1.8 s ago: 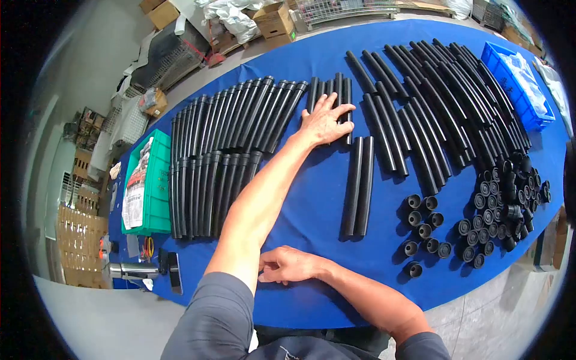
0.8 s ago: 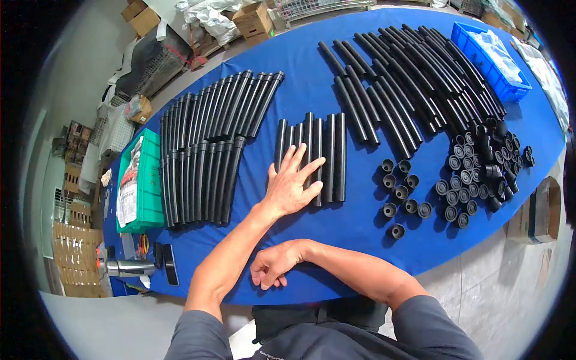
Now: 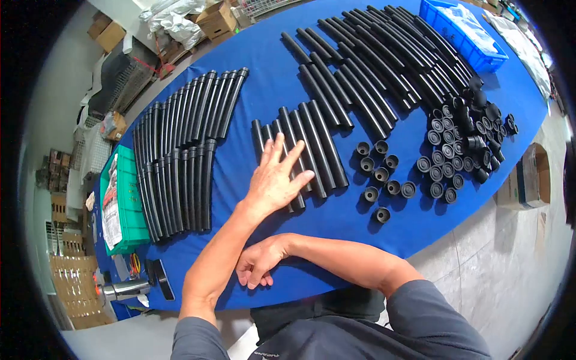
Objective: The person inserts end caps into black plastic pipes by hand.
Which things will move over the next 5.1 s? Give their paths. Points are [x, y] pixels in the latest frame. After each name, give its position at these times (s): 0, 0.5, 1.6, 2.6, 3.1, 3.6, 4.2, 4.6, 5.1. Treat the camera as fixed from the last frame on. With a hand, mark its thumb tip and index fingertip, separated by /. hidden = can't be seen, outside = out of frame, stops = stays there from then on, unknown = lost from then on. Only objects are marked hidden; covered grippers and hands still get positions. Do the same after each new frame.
black plastic pipe: [262, 157] [262, 157] [262, 157] [256, 164] [210, 172] [224, 275] [233, 269] [233, 266] [208, 270]
black end cap: [382, 215] [382, 215] [227, 250] hidden hidden [237, 226] stops
left hand: [311, 174]/[300, 142] [339, 152]/[339, 130] [227, 250]/[230, 257] [259, 172]/[241, 154] [217, 174]/[218, 162] [221, 275]/[224, 271] [233, 281]/[222, 269] [232, 277]/[223, 262] [206, 274]/[217, 266]
right hand: [253, 290]/[249, 285] [250, 287]/[246, 281] [232, 260]/[219, 248] [243, 232]/[236, 224] [241, 241]/[225, 207] [234, 285]/[208, 262] [240, 280]/[227, 269] [236, 277]/[222, 264] [233, 273]/[215, 255]

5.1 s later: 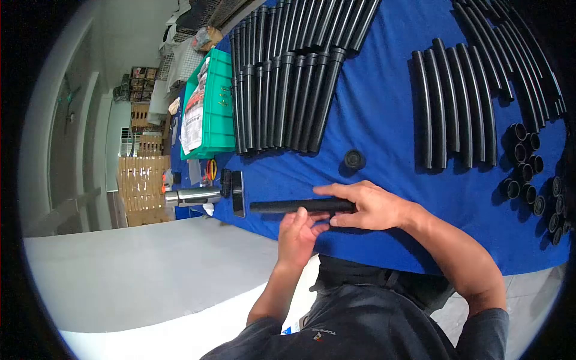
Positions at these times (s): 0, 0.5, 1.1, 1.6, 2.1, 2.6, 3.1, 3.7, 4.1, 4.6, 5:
black plastic pipe: [302, 206] [321, 206] [332, 217] [334, 221] [327, 209] [279, 204] [285, 192] [281, 191] [281, 191] [294, 187] [300, 185]
black end cap: [354, 160] [354, 160] [354, 160] [354, 160] [354, 160] [352, 164] [350, 167] [347, 172] [347, 173] [360, 170] [360, 174]
left hand: [296, 208]/[312, 201] [323, 213]/[313, 194] [328, 233]/[328, 215] [328, 232]/[321, 216] [311, 236]/[305, 217] [293, 201]/[304, 187] [313, 187]/[311, 174] [309, 185]/[309, 173] [311, 184]/[312, 173] [299, 189]/[304, 170] [292, 191]/[293, 177]
right hand: [335, 221]/[318, 190] [339, 218]/[329, 197] [341, 236]/[318, 218] [345, 238]/[317, 221] [336, 226]/[321, 197] [343, 202]/[323, 160] [347, 181]/[343, 157] [342, 187]/[338, 167] [340, 186]/[336, 167] [346, 188]/[348, 170] [345, 189]/[346, 170]

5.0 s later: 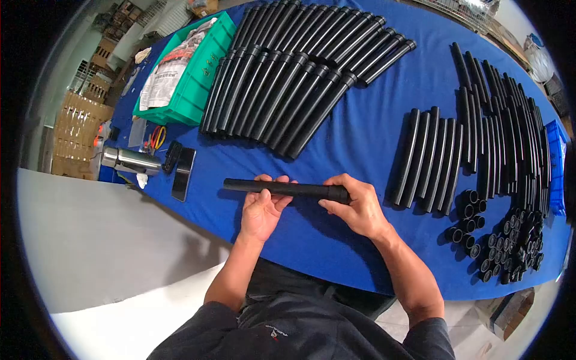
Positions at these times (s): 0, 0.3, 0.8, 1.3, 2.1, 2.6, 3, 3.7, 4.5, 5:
black end cap: [337, 193] [336, 196] [336, 198] [335, 200] hidden hidden hidden hidden [321, 207] [325, 207]
right hand: [324, 203]/[329, 186] [321, 207]/[326, 189] [321, 206]/[322, 188] [325, 209]/[328, 193] [318, 213]/[325, 199] [320, 215]/[324, 203] [315, 219]/[322, 203] [311, 219]/[320, 205] [313, 219]/[312, 198] [310, 217]/[319, 200]

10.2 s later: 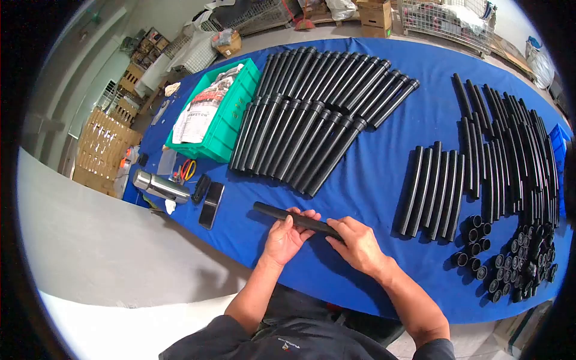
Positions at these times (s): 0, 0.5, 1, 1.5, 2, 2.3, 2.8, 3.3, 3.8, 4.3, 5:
black plastic pipe: [301, 220] [304, 221] [297, 199] [308, 64] [308, 70] [309, 70] [309, 70] [308, 69] [315, 74] stops
black plastic pipe: [412, 190] [412, 190] [412, 190] [412, 190] [412, 190] [412, 190] [412, 190] [412, 190] [412, 190] [412, 191] [347, 221]
black end cap: [347, 232] [348, 230] [347, 198] [322, 40] [321, 49] [322, 48] [323, 48] [322, 49] [329, 52] stops
left hand: [289, 217]/[296, 210] [302, 231]/[310, 231] [290, 212]/[295, 197] [313, 62]/[305, 59] [310, 69]/[304, 66] [314, 72]/[305, 64] [310, 72]/[304, 65] [310, 73]/[303, 65] [349, 69]/[340, 63] [413, 195]/[418, 182] [352, 237]/[360, 215]
right hand: [329, 239]/[330, 223] [333, 233]/[332, 223] [352, 214]/[350, 196] [343, 218]/[343, 200] [343, 218]/[342, 203] [342, 219]/[340, 205] [342, 219]/[339, 208] [341, 220]/[339, 210] [341, 229]/[337, 226] [333, 275]/[335, 274] [344, 277]/[342, 278]

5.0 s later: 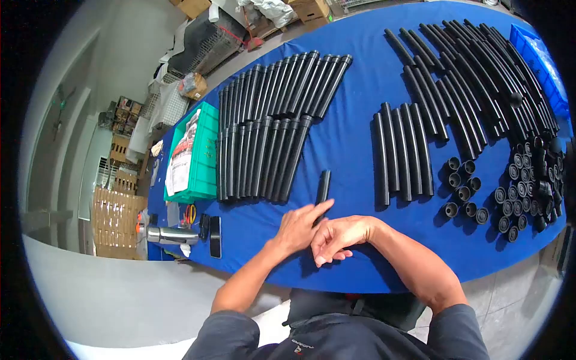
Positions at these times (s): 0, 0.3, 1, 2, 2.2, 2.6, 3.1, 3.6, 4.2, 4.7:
black plastic pipe: [320, 211] [288, 255] [285, 237] [285, 237] [285, 237] [278, 234] [295, 248] [298, 245] [267, 233] [294, 235]
black end cap: [454, 164] [454, 164] [454, 164] [327, 175] [324, 184] stops
left hand: [327, 224]/[328, 202] [295, 254]/[287, 238] [344, 183]/[343, 160] [327, 182]/[326, 160] [323, 194]/[323, 171] [271, 240]/[277, 226] [285, 259]/[290, 245] [297, 252]/[292, 240] [276, 239]/[272, 225] [291, 248]/[285, 244]
right hand: [319, 264]/[322, 265] [315, 261]/[321, 262] [315, 257]/[320, 256] [313, 259]/[321, 258] [315, 256]/[320, 256] [309, 223]/[300, 219] [313, 250]/[289, 231] [310, 253]/[290, 239] [306, 252]/[290, 218] [307, 243]/[299, 232]

